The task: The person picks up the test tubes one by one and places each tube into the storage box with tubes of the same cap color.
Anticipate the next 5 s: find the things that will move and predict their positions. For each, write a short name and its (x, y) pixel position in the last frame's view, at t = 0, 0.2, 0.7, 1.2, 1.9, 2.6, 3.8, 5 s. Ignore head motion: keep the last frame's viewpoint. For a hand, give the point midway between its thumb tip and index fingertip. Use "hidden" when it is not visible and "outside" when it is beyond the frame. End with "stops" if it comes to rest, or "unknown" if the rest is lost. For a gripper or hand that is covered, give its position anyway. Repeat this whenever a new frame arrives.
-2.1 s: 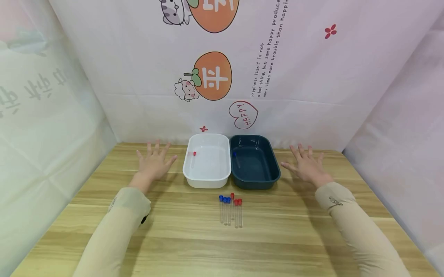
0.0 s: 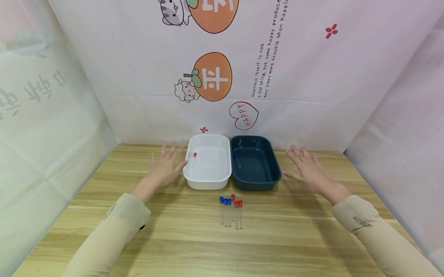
right hand: (289, 160) (286, 162) (278, 173) (266, 185) (251, 204) (245, 208) (244, 214) (243, 214)

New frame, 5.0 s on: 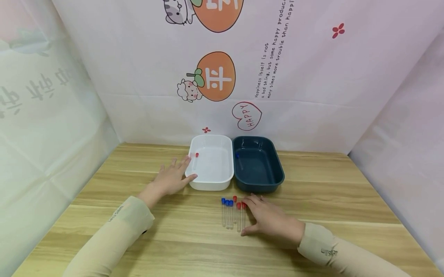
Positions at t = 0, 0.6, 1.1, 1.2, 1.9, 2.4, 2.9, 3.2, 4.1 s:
red-capped clear test tube: (244, 217) (246, 216) (247, 216) (246, 215) (234, 195) (226, 182) (219, 176) (214, 173) (209, 162)
right hand: (246, 216) (249, 214) (248, 215) (247, 213) (237, 194) (228, 183) (220, 176) (217, 172) (212, 162)

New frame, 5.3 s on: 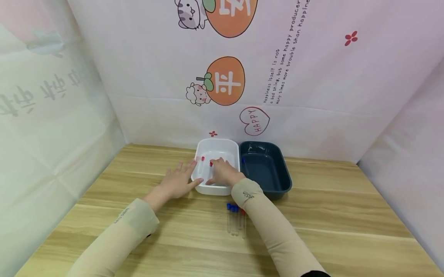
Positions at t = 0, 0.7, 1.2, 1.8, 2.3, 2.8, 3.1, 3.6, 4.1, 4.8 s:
right hand: (212, 172) (210, 174) (210, 172) (212, 171) (214, 168) (212, 164) (214, 160) (219, 165) (229, 172) (253, 190)

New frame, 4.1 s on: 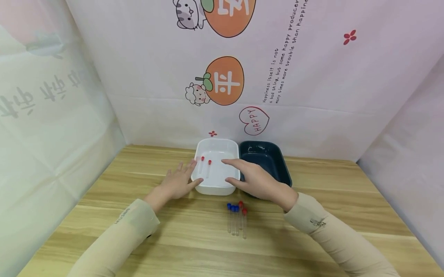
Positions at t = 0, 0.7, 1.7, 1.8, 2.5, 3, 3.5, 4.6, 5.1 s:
red-capped clear test tube: (245, 223) (245, 223) (245, 223) (245, 223) (245, 223) (245, 224) (246, 223) (247, 216) (240, 202)
right hand: (228, 171) (252, 189) (253, 213) (253, 216) (249, 222) (249, 221) (250, 221) (250, 214) (244, 200)

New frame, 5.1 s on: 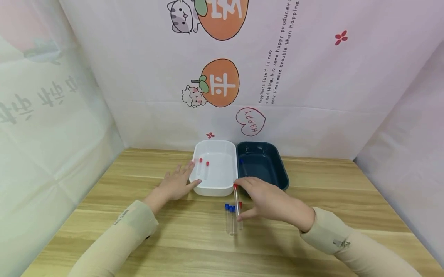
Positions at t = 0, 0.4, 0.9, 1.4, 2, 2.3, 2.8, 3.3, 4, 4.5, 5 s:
red-capped clear test tube: (237, 202) (230, 188) (222, 181) (219, 176) (216, 173) (215, 171) (213, 169) (214, 169) (210, 171) stops
right hand: (240, 200) (232, 187) (225, 181) (222, 175) (219, 172) (219, 170) (216, 169) (216, 169) (214, 172) stops

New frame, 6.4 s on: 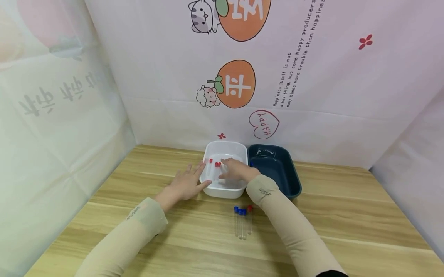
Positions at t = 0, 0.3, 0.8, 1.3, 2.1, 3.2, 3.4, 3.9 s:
right hand: (223, 169) (223, 166) (224, 167) (226, 164) (240, 171) (256, 207) (258, 211) (256, 216)

